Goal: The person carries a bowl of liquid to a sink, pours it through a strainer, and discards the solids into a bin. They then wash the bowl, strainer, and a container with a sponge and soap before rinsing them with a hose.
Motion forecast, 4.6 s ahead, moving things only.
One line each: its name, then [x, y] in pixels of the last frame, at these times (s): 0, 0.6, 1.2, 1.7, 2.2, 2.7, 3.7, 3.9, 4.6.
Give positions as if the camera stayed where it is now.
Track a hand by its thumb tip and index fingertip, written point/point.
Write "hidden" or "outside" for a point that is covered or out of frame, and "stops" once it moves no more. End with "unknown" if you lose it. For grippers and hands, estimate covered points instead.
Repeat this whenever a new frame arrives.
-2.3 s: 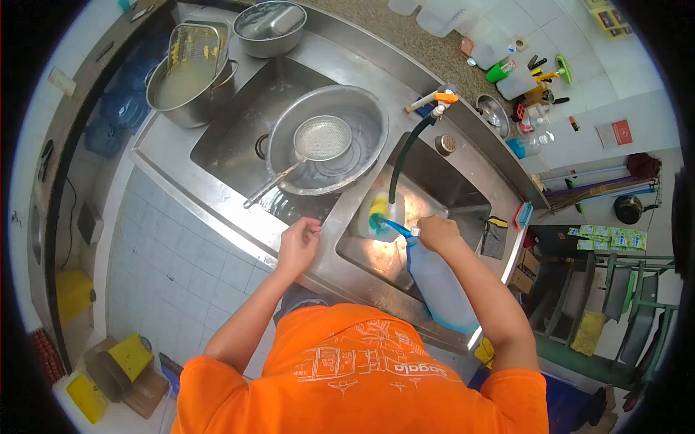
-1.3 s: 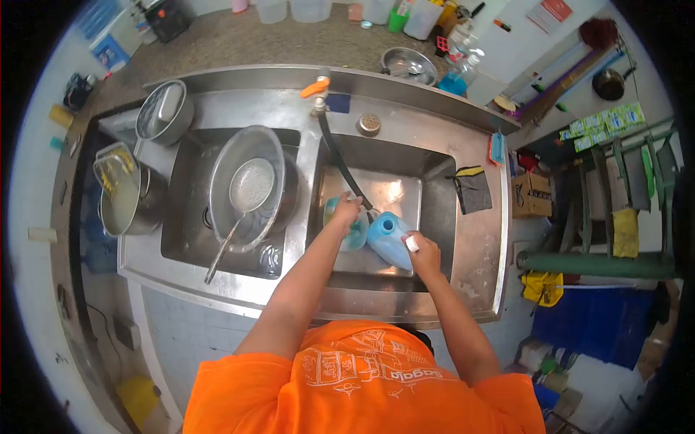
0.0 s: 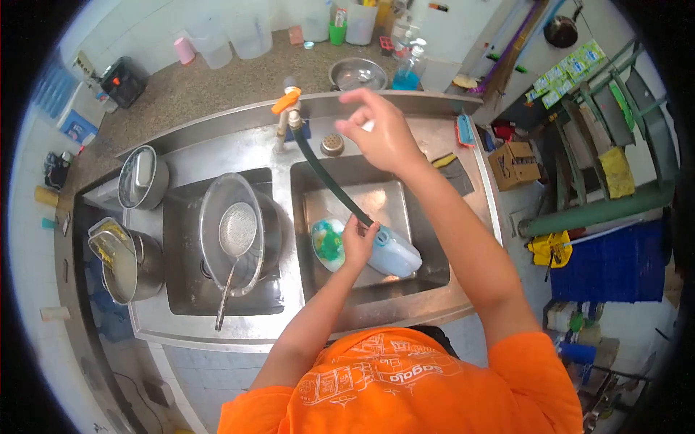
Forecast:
blue detergent jug: [393, 253] [393, 253] [394, 254] [390, 252] [390, 251] [391, 252] [379, 249] [385, 254] [385, 261]
white jug cap: [368, 126] hidden hidden hidden hidden hidden [392, 232] [394, 233] [386, 235]
right hand: [342, 115]/[349, 119] [282, 119]/[301, 125] [405, 257]/[412, 242] [409, 262]/[412, 249] [409, 264]/[410, 248] [409, 265]/[410, 250] [393, 237]/[396, 223] [388, 241]/[393, 226] [381, 245]/[388, 230]

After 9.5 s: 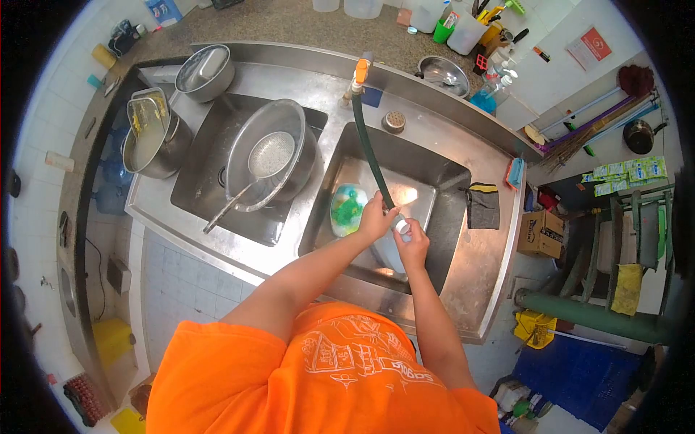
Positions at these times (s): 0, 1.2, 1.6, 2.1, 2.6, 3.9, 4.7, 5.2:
blue detergent jug: [388, 250] [388, 250] [386, 249] [388, 244] [387, 242] [407, 247] stops
white jug cap: [402, 226] [403, 226] [402, 227] [403, 227] [403, 225] [408, 230] [410, 230] [430, 226]
left hand: [397, 210]/[387, 201] [397, 210]/[386, 202] [400, 208]/[390, 197] [399, 215]/[395, 210] [400, 213]/[394, 208] [406, 216]/[402, 210] stops
right hand: [396, 231]/[407, 222] [395, 231]/[407, 221] [395, 231]/[407, 221] [396, 230]/[408, 220] [396, 228]/[407, 220] [402, 234]/[413, 226] [404, 235]/[414, 226] [422, 224]/[433, 227]

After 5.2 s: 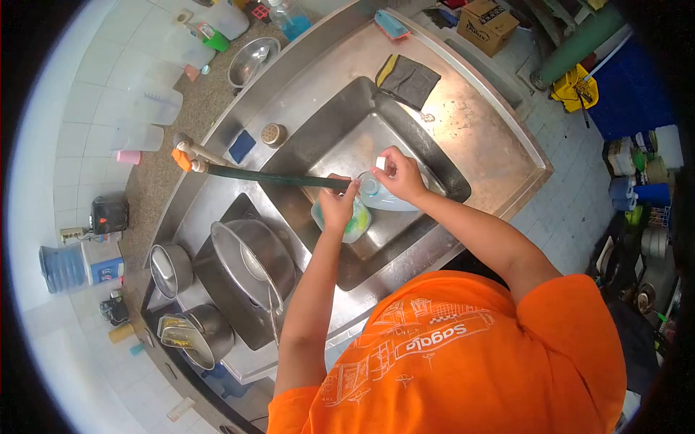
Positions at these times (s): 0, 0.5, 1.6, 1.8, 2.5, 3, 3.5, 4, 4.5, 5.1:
white jug cap: [381, 163] [380, 162] [372, 186] [372, 184] [379, 162] [378, 163] [377, 171] [376, 175] [372, 175] [375, 167]
right hand: [373, 170]/[384, 159] [372, 169]/[383, 160] [373, 196]/[370, 181] [373, 196]/[370, 180] [374, 169]/[381, 157] [372, 169]/[380, 158] [374, 179]/[379, 164] [372, 186]/[377, 170] [370, 186]/[374, 170] [369, 178]/[376, 164]

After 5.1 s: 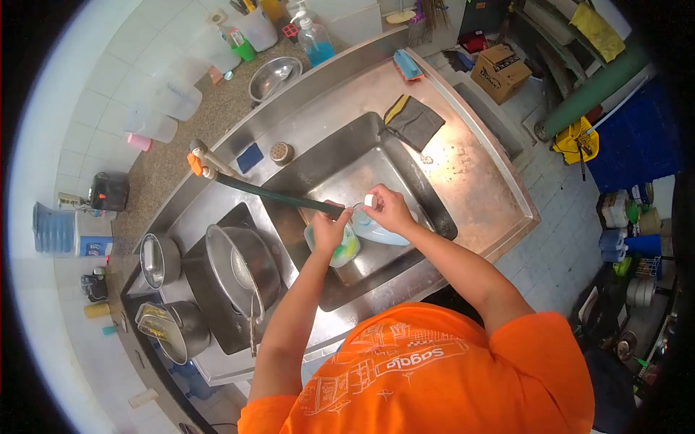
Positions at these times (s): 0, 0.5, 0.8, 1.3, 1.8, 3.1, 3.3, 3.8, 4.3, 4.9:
blue detergent jug: [381, 227] [380, 228] [381, 231] [384, 232] [380, 232] [359, 219] [354, 225] [350, 173] [353, 62] [362, 50]
white jug cap: [370, 200] [371, 200] [360, 218] hidden hidden [342, 167] [378, 165] [320, 108] [328, 30] [331, 21]
dark green hose: [278, 196] [278, 197] [274, 207] [266, 209] stops
translucent plastic tub with sponges: [336, 244] [336, 244] [336, 244] [332, 239] [330, 241] hidden hidden [303, 250] [330, 239] [342, 245]
left hand: [350, 210]/[343, 211] [351, 210]/[343, 211] [337, 215]/[328, 215] [334, 252]/[322, 251] [334, 270]/[325, 265] [294, 239]/[326, 219] [265, 248]/[301, 221] [293, 220]/[323, 195] [338, 247]/[328, 241] [344, 241]/[345, 244]
right hand: [364, 209]/[372, 197] [366, 208]/[372, 197] [362, 224]/[354, 215] [347, 225]/[356, 218] [358, 222]/[361, 216] [371, 207]/[347, 165] [386, 207]/[370, 161] [331, 147]/[312, 87] [356, 29]/[344, 21] [345, 225]/[339, 221]

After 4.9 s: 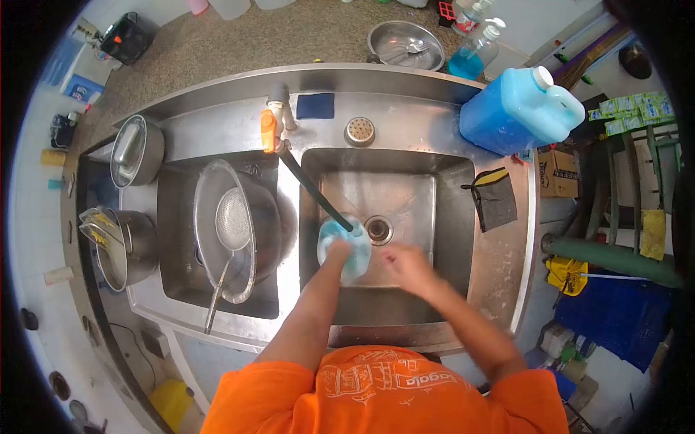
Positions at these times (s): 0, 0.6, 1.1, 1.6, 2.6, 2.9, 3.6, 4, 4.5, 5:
translucent plastic tub with sponges: [344, 248] [346, 243] [345, 245] [382, 264] [444, 101] stops
gray and yellow mesh scrub cloth: [494, 200] [494, 200] [494, 200] [494, 200] [494, 200] [494, 200] [494, 200] [495, 192] [380, 227] [341, 216]
left hand: [348, 245]/[346, 247] [340, 235]/[335, 233] [349, 249]/[346, 236] [362, 267]/[353, 267] [430, 58]/[429, 57] [417, 115]/[417, 103] [347, 208]/[357, 208] [364, 212]/[368, 222] [368, 213]/[378, 216] [352, 225]/[362, 222]
right hand: [388, 266]/[384, 257] [336, 240]/[336, 237] [370, 241]/[372, 238] [405, 278]/[407, 272] [450, 127]/[444, 128] [452, 134]/[442, 139] [356, 219]/[355, 214] [486, 197]/[497, 187] [386, 228]/[384, 231] [359, 235]/[365, 232]

